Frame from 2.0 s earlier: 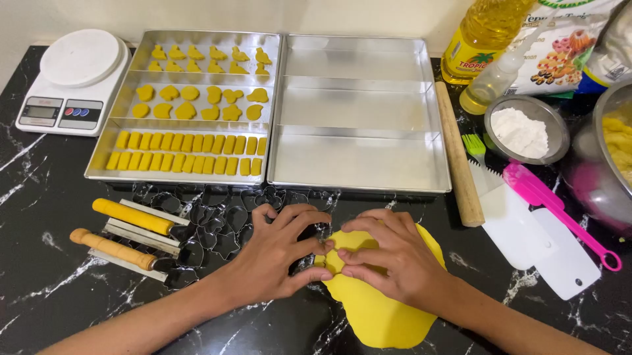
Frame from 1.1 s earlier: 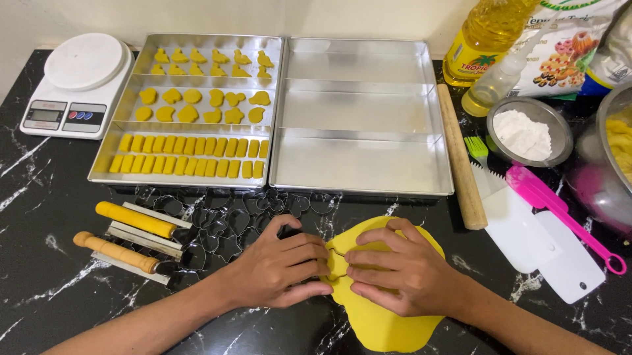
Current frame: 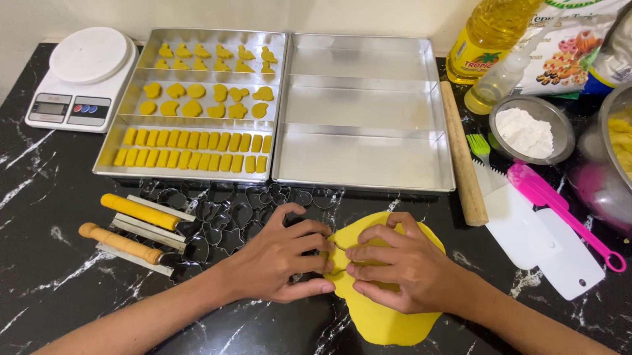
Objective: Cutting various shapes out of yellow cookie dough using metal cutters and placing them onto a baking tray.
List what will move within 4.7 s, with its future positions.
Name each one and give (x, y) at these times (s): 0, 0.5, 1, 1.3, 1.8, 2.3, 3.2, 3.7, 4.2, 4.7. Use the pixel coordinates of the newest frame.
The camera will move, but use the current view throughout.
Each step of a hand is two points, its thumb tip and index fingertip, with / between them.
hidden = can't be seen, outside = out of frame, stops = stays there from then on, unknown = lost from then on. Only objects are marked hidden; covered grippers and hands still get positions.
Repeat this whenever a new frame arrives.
left hand: (330, 291)/(320, 271) (331, 280)/(332, 246) (321, 244)/(321, 223) (287, 179)/(271, 166) (242, 196)/(238, 186) (224, 193)/(224, 170) (212, 188)/(201, 174) (219, 191)/(217, 171) (247, 179)/(245, 183) (242, 186)/(240, 186)
right hand: (357, 288)/(354, 274) (352, 273)/(350, 254) (362, 253)/(355, 237) (342, 210)/(335, 207) (294, 238)/(281, 234) (273, 250)/(259, 237) (249, 257)/(238, 231) (248, 263)/(241, 238) (267, 246)/(271, 233) (295, 231)/(302, 222)

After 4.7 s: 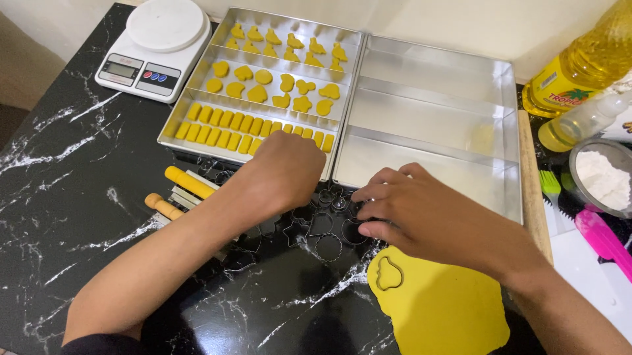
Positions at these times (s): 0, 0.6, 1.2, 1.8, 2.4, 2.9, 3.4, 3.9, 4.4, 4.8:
arch-shaped metal cookie cutter: hidden (433, 243) (444, 270) (429, 259) (427, 266) (425, 269) (471, 248) (451, 250) (429, 276) (428, 277)
left hand: (303, 178)/(300, 177) (404, 251)/(409, 244) (411, 272)/(421, 262) (404, 253)/(397, 244) (392, 270)/(389, 253) (385, 256)/(385, 256) (421, 280)/(438, 249) (408, 269)/(414, 241) (371, 254)/(387, 247) (379, 262)/(389, 255)
right hand: (364, 236)/(368, 227) (449, 239)/(429, 227) (445, 260)/(436, 260) (438, 255)/(455, 257) (435, 294)/(422, 252) (431, 295)/(418, 255) (479, 270)/(465, 228) (458, 273)/(443, 237) (434, 303)/(420, 262) (435, 304)/(420, 264)

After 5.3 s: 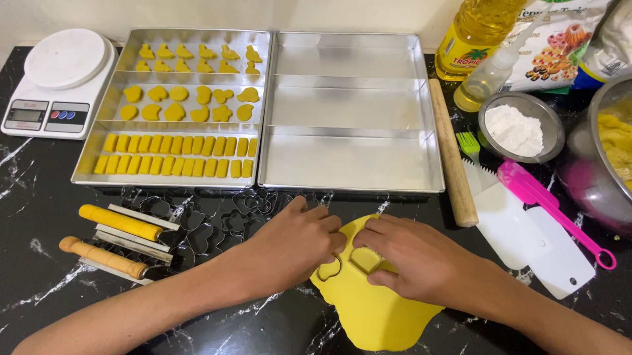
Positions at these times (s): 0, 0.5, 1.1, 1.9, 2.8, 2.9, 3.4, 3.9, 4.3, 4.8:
left hand: (317, 255)/(326, 249) (329, 230)/(325, 228) (342, 268)/(359, 245) (342, 271)/(349, 252) (345, 265)/(350, 251) (343, 264)/(350, 250) (342, 256)/(342, 246) (337, 239)/(331, 232) (337, 246)/(335, 235) (328, 295)/(348, 270)
right hand: (376, 283)/(358, 248) (391, 271)/(369, 236) (384, 273)/(370, 250) (386, 268)/(388, 254) (383, 274)/(366, 245) (383, 274)/(366, 246) (378, 276)/(371, 247) (374, 279)/(358, 246) (377, 281)/(358, 245) (406, 283)/(386, 261)

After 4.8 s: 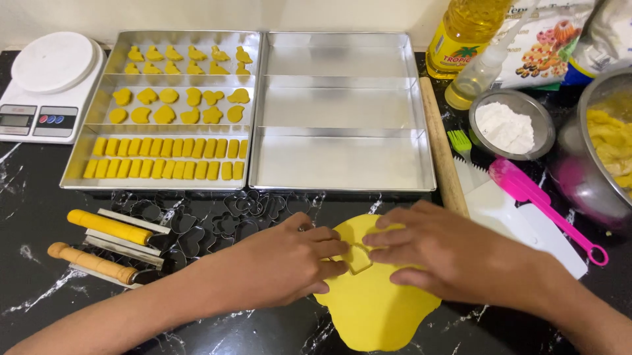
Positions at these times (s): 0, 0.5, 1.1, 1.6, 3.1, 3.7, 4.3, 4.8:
left hand: (321, 297)/(341, 271) (325, 298)/(339, 273) (324, 300)/(345, 262) (335, 295)/(346, 268) (342, 254)/(331, 221) (344, 260)/(338, 217) (346, 260)/(337, 219) (337, 315)/(358, 256)
right hand: (399, 284)/(379, 261) (396, 287)/(374, 269) (392, 279)/(375, 265) (382, 278)/(372, 262) (363, 274)/(358, 240) (363, 274)/(361, 257) (368, 274)/(357, 250) (418, 291)/(380, 267)

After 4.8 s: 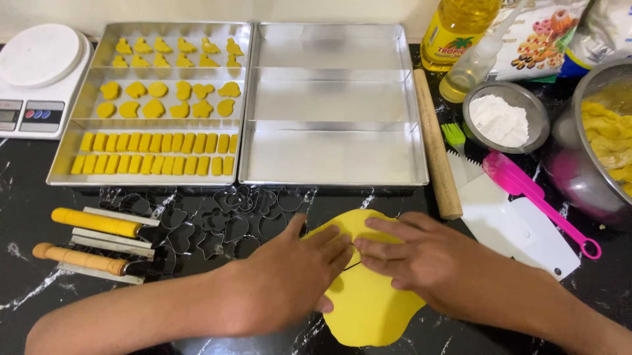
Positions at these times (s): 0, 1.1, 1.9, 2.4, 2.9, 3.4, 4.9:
left hand: (328, 310)/(348, 251) (323, 321)/(342, 262) (329, 250)/(327, 232) (337, 252)/(320, 222) (338, 254)/(320, 220) (339, 262)/(319, 227) (236, 229)/(242, 223)
right hand: (408, 284)/(369, 262) (405, 309)/(357, 260) (356, 271)/(348, 247) (357, 263)/(352, 250) (358, 266)/(360, 225) (356, 263)/(370, 226) (300, 243)/(303, 235)

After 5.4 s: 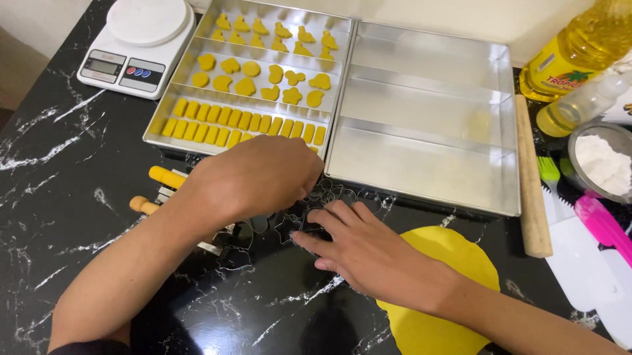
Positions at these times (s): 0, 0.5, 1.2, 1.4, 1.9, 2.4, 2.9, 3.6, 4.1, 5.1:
left hand: (298, 186)/(294, 190) (300, 184)/(298, 183) (303, 194)/(303, 191) (307, 209)/(309, 206) (332, 215)/(340, 183) (317, 203)/(314, 204) (315, 204)/(310, 207) (388, 246)/(409, 240) (427, 271)/(444, 269) (425, 285)/(432, 259)
right hand: (318, 267)/(297, 237) (346, 256)/(337, 237) (376, 244)/(374, 238) (382, 245)/(392, 243) (382, 252)/(377, 247) (382, 241)/(369, 222) (381, 248)/(359, 222) (442, 246)/(441, 231) (466, 275)/(466, 270) (453, 302)/(454, 263)

